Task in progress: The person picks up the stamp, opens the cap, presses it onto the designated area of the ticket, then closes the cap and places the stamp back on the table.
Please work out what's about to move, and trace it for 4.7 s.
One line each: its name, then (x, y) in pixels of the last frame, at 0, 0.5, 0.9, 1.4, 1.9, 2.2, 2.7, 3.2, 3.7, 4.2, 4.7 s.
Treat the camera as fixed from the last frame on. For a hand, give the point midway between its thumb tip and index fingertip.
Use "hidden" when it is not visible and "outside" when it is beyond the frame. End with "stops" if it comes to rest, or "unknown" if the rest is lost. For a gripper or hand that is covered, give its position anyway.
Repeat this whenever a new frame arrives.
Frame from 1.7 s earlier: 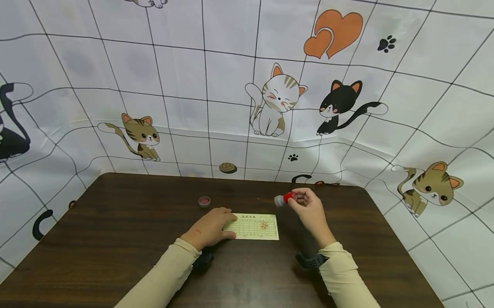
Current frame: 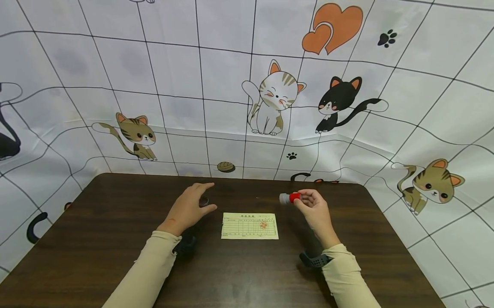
red and grey stamp: (290, 198) (291, 199) (290, 200) (290, 200) (288, 201) (288, 201) (287, 201) (285, 200) (282, 200) (279, 201) (277, 201)
round translucent stamp cap: (204, 201) (204, 201) (204, 201) (203, 201) (202, 202) (203, 203) (205, 200) (210, 197) (214, 197) (217, 197) (220, 197)
left hand: (213, 195) (205, 198) (204, 199) (202, 199) (202, 201) (202, 203) (205, 200) (209, 197) (213, 197) (216, 196) (219, 197)
right hand: (293, 195) (292, 196) (292, 197) (292, 198) (290, 198) (290, 198) (289, 198) (287, 198) (285, 198) (282, 198) (280, 198)

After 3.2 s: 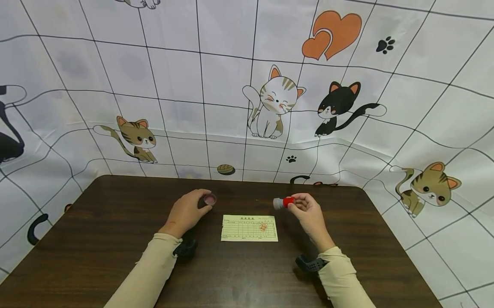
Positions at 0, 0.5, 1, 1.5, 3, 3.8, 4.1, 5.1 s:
red and grey stamp: (284, 203) (282, 203) (279, 203) (277, 204) (264, 205) (258, 207) (256, 208) (255, 211)
round translucent stamp cap: (210, 199) (214, 199) (218, 200) (221, 199) (233, 205) (240, 210) (241, 210) (244, 212)
left hand: (209, 200) (214, 199) (217, 199) (220, 199) (233, 203) (239, 210) (240, 210) (243, 212)
right hand: (287, 200) (284, 200) (282, 201) (279, 201) (268, 204) (261, 207) (259, 208) (257, 211)

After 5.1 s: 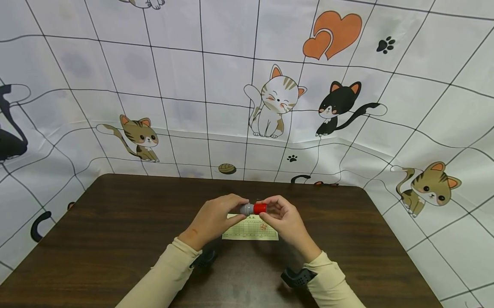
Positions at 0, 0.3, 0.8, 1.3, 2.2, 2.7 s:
red and grey stamp: (256, 209) (257, 208) (257, 208) (260, 206) (279, 204) (290, 202)
round translucent stamp cap: (245, 210) (246, 209) (246, 210) (250, 208) (270, 206) (284, 205)
left hand: (244, 210) (245, 210) (245, 210) (243, 209) (228, 212) (228, 221)
right hand: (258, 209) (258, 209) (258, 208) (262, 206) (279, 203) (288, 198)

